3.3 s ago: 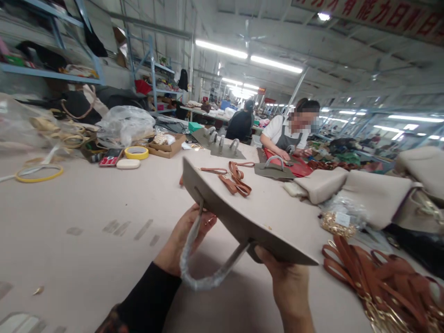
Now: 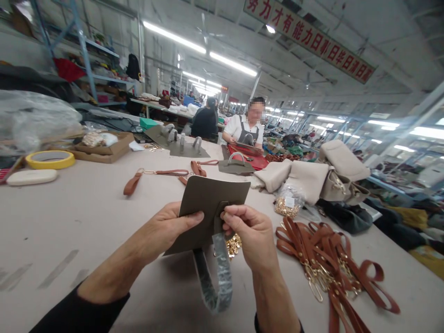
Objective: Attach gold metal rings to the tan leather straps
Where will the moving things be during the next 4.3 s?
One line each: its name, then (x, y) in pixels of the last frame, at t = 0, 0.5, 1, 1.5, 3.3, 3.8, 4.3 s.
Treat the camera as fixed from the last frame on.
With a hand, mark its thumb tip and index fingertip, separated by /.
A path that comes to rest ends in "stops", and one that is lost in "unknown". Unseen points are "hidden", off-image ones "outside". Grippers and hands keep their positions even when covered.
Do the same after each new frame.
olive leather bag panel with wrapped handle: (208, 213) (203, 212) (202, 213) (206, 211) (217, 221) (214, 215) (198, 211)
left hand: (210, 215)/(214, 210) (210, 219)/(211, 218) (206, 222)/(206, 231) (206, 224)/(209, 239) (218, 242)/(240, 234) (225, 245)/(242, 229) (199, 224)/(219, 208)
right hand: (224, 215)/(225, 212) (224, 217)/(223, 216) (223, 223)/(224, 221) (222, 223)/(224, 224) unknown

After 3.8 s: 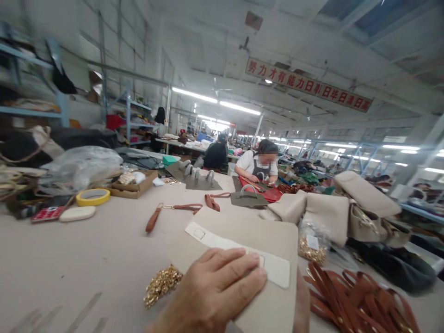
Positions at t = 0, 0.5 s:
olive leather bag panel with wrapped handle: (236, 259) (223, 255)
left hand: (249, 294)/(263, 276) (225, 268)/(241, 252)

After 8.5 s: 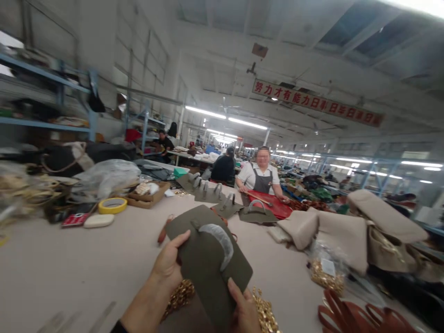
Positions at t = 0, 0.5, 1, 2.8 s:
olive leather bag panel with wrapped handle: (210, 259) (210, 257) (210, 257) (212, 248)

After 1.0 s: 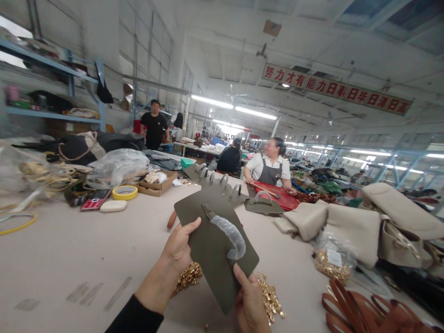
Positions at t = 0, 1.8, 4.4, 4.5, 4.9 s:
olive leather bag panel with wrapped handle: (217, 242) (227, 231) (220, 232) (219, 234) (214, 235)
left hand: (206, 219)/(204, 208) (206, 221)/(202, 207) (193, 212)/(191, 202) (195, 212)/(192, 203) (199, 218)/(200, 206)

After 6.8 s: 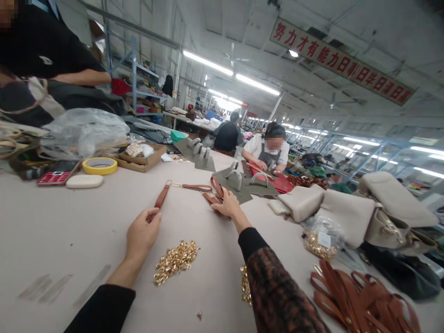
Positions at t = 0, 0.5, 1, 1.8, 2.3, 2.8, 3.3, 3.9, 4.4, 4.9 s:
tan leather strap with gold ring: hidden hidden hidden (194, 209) (194, 209) (198, 210) (211, 222) (176, 300) (185, 282) (193, 252)
tan leather strap with gold ring: (161, 198) (157, 194) (160, 193) (139, 197) hidden hidden hidden hidden hidden hidden
tan leather strap with gold ring: (196, 188) (192, 184) (190, 185) (176, 192) (133, 190) (12, 235) stops
bunch of tan leather straps: (216, 191) (214, 193) (221, 198) (181, 209) (147, 209) (95, 245) stops
left hand: (163, 213)/(162, 211) (157, 209)/(150, 202) (163, 213)/(159, 202) (161, 208)/(152, 200) (139, 203)/(125, 196) (143, 192)/(139, 184) (191, 204)/(190, 218) (202, 242)/(209, 244) (198, 255)/(199, 267) (199, 250)/(202, 251)
right hand: (213, 207)/(222, 189) (201, 192)/(202, 187) (189, 187)/(198, 184) (198, 190)/(203, 186) (140, 195)/(144, 191) (167, 207)/(171, 200) (210, 203)/(208, 205) (208, 305)/(206, 301) (196, 331)/(200, 321) outside

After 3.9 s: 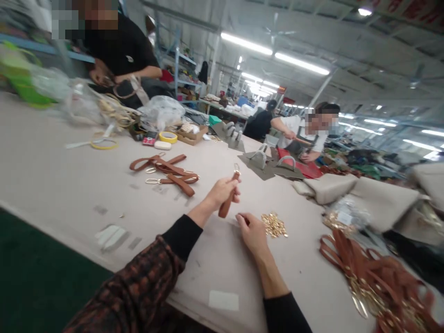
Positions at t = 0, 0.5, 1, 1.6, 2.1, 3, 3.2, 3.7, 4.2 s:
tan leather strap with gold ring: (228, 198) (231, 197) (234, 188) (231, 190) (243, 197) (269, 214) (270, 210) (274, 211) (256, 199)
small gold rivet: (122, 216) (122, 216) (130, 217) hidden hidden (273, 215) (272, 215) hidden hidden
left hand: (242, 179)/(245, 183) (238, 188)/(238, 194) (237, 187)/(239, 190) (239, 192)/(240, 189) unknown
right hand: (242, 213)/(239, 215) (234, 223)/(236, 224) (134, 211)/(124, 220) (129, 214)/(129, 218) (218, 196)/(215, 194) (279, 212)/(278, 212) (278, 212)/(277, 214) (278, 212)/(280, 218) (270, 228)/(266, 222)

